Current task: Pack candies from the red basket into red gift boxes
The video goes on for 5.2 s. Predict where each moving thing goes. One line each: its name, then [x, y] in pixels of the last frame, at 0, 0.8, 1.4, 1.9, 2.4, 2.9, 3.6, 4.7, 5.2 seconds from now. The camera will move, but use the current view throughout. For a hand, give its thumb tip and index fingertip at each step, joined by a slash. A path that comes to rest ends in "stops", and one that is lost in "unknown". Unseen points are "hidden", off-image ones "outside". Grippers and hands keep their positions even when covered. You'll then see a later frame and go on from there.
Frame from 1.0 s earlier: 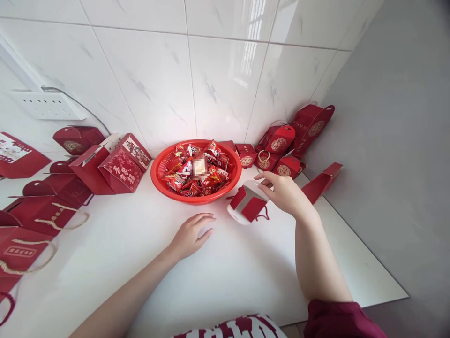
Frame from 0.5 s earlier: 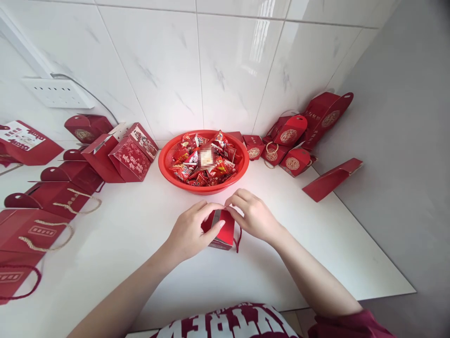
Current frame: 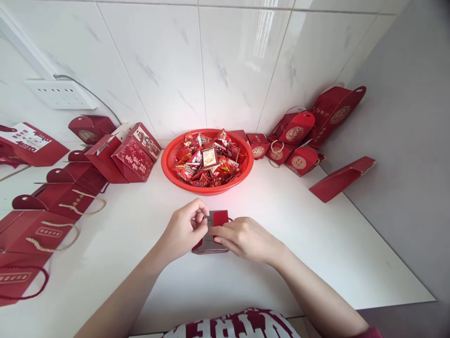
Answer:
small red gift box with dark red cord handles: [213, 232] [219, 223] [219, 225] [222, 226] [227, 233] [222, 228] [220, 220] stops
left hand: [205, 221]/[206, 219] [204, 219]/[192, 232] [217, 250]/[206, 232] [220, 247]/[216, 207] [224, 253]/[213, 203] [224, 255]/[205, 200] [217, 240]/[207, 198] stops
right hand: [217, 240]/[209, 234] [232, 217]/[243, 227] [230, 218]/[229, 216] [229, 249]/[223, 211] [233, 213]/[224, 209] [234, 200]/[221, 214] [253, 157]/[254, 153] [205, 183]/[194, 184] [200, 179]/[197, 173]

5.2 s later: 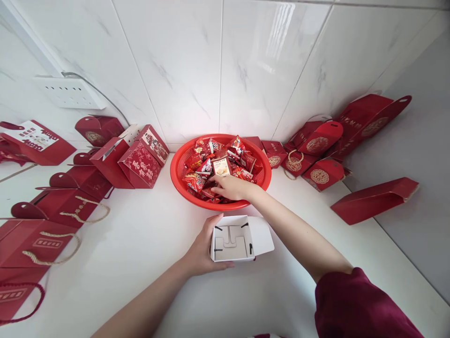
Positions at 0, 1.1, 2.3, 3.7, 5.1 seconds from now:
dark red candy packet with round emblem: hidden [224, 173] [221, 251] [229, 252] [229, 252]
right hand: [213, 191]/[209, 183] [228, 181]/[233, 192] [230, 248]/[232, 254] [236, 158]/[240, 156] [206, 178]/[193, 174]

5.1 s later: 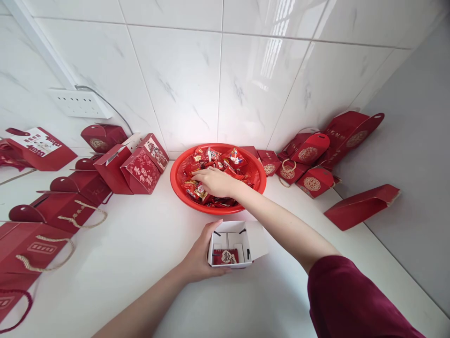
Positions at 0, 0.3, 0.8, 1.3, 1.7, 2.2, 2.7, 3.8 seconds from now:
red and white candy with gold ends: hidden hidden [235, 233] [234, 244] [220, 246] [219, 242] [222, 240] [226, 239]
right hand: [205, 184]/[193, 180] [207, 186]/[202, 187] [245, 227]/[240, 229] [244, 234]/[241, 240] [244, 238]/[240, 246] [232, 257]/[228, 261] [227, 257]/[234, 262] [234, 194]/[238, 203]

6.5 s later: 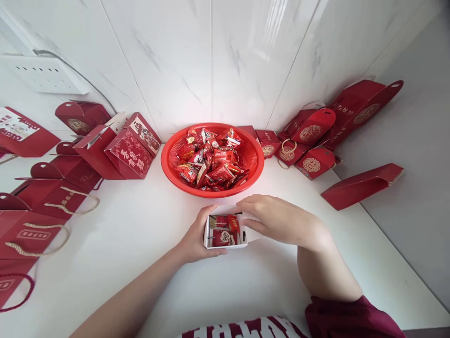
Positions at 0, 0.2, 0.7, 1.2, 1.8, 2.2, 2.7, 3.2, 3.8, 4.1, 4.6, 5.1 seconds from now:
small red gift box with dark red cord handles: [226, 231] [225, 230] [230, 231] [232, 239] [235, 240] [238, 237] [238, 239] [233, 237] [228, 231] stops
left hand: [226, 254]/[216, 205] [225, 258]/[212, 202] [205, 243]/[197, 195] [216, 275]/[224, 223] [224, 266]/[232, 238] [216, 254]/[234, 246] [221, 256]/[232, 244] [209, 240]/[224, 235] [220, 250]/[228, 238] [220, 249]/[227, 237] [220, 251]/[227, 233] [221, 249]/[226, 226]
right hand: [241, 220]/[235, 222] [247, 211]/[237, 207] [276, 218]/[266, 201] [243, 286]/[241, 221] [249, 243]/[252, 214] [248, 246]/[254, 211] [249, 249]/[241, 238] [248, 255]/[239, 242] [247, 256]/[235, 234] [244, 255]/[235, 236] [243, 256]/[236, 231] [245, 253]/[235, 228]

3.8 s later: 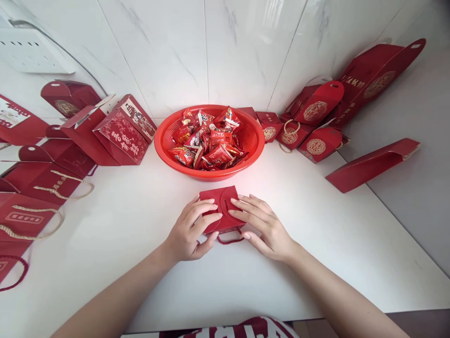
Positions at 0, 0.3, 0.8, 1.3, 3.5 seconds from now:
small red gift box with dark red cord handles: [222, 210] [222, 210] [222, 210] [222, 209] [21, 102]
left hand: [214, 231]/[223, 217] [214, 230]/[222, 216] [215, 231]/[222, 212] [215, 229]/[220, 205] [27, 91]/outside
right hand: [242, 234]/[230, 213] [239, 235]/[230, 215] [238, 235]/[231, 210] [240, 232]/[231, 208] [238, 216]/[228, 215]

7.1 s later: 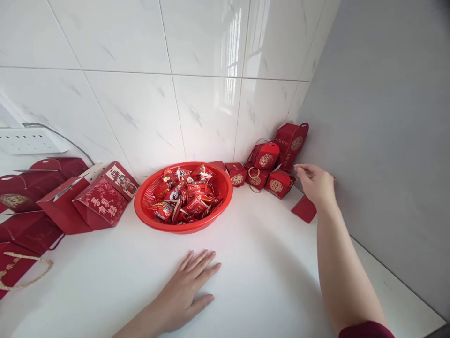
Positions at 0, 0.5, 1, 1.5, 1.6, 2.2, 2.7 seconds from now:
red gift box with gold emblem and gold rope handles: [279, 184] [277, 184] [245, 257] [195, 297] [191, 310] [195, 298] [210, 293]
left hand: [209, 293]/[221, 265] [211, 294]/[222, 266] [200, 275]/[207, 266] [166, 301]/[189, 281] [169, 308]/[194, 295] [157, 314]/[164, 310] [175, 299]/[191, 292]
right hand: [299, 171]/[294, 168] [280, 183]/[278, 184] [254, 228]/[248, 227] [222, 271]/[216, 283] [220, 286]/[212, 297] [226, 256]/[224, 269] [233, 264]/[231, 277]

